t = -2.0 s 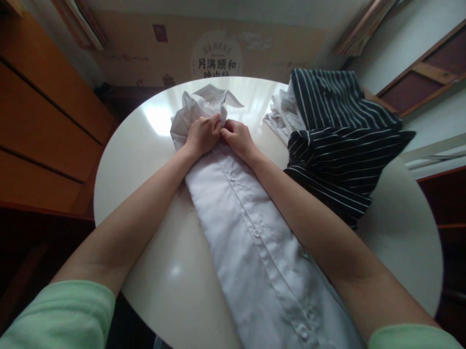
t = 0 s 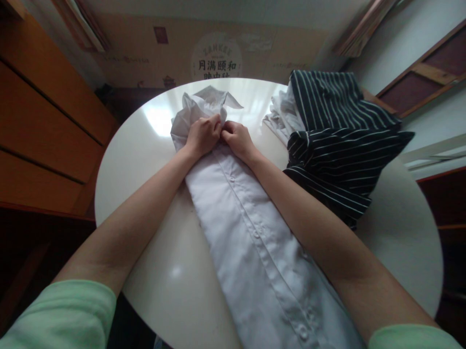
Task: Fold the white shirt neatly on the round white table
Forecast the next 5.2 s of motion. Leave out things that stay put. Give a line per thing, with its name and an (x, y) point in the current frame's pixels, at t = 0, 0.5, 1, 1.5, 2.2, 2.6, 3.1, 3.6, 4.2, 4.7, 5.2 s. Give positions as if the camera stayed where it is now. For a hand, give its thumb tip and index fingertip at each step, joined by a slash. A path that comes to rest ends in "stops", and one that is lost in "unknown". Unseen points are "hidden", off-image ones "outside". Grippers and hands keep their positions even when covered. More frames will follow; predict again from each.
left hand: (218, 123)/(219, 128) (217, 124)/(218, 128) (217, 124)/(218, 128) (218, 124)/(219, 129) (216, 124)/(218, 128) (218, 124)/(219, 129) (222, 116)/(218, 133) (222, 126)/(220, 137) (222, 138)/(220, 144) (219, 143)/(226, 141) (213, 145)/(212, 147)
right hand: (222, 132)/(220, 136) (222, 132)/(221, 136) (222, 132)/(222, 136) (222, 131)/(223, 136) (221, 131)/(222, 136) (221, 131)/(223, 136) (220, 127)/(222, 132) (224, 127)/(226, 131) (225, 126)/(227, 134) (231, 125)/(231, 133) (211, 139)/(217, 146)

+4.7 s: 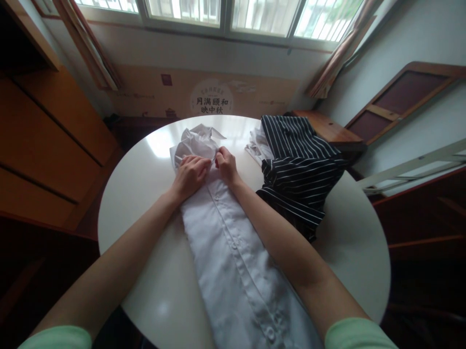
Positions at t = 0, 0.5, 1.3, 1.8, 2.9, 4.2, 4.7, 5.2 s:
left hand: (207, 167)/(213, 165) (203, 168)/(202, 170) (203, 169)/(204, 169) (200, 168)/(204, 170) (202, 170)/(206, 171) (202, 170)/(203, 169) (204, 168)/(204, 166) (203, 166)/(201, 172)
right hand: (217, 153)/(217, 159) (201, 163)/(206, 169) (208, 169)/(207, 168) (208, 168)/(204, 168) stops

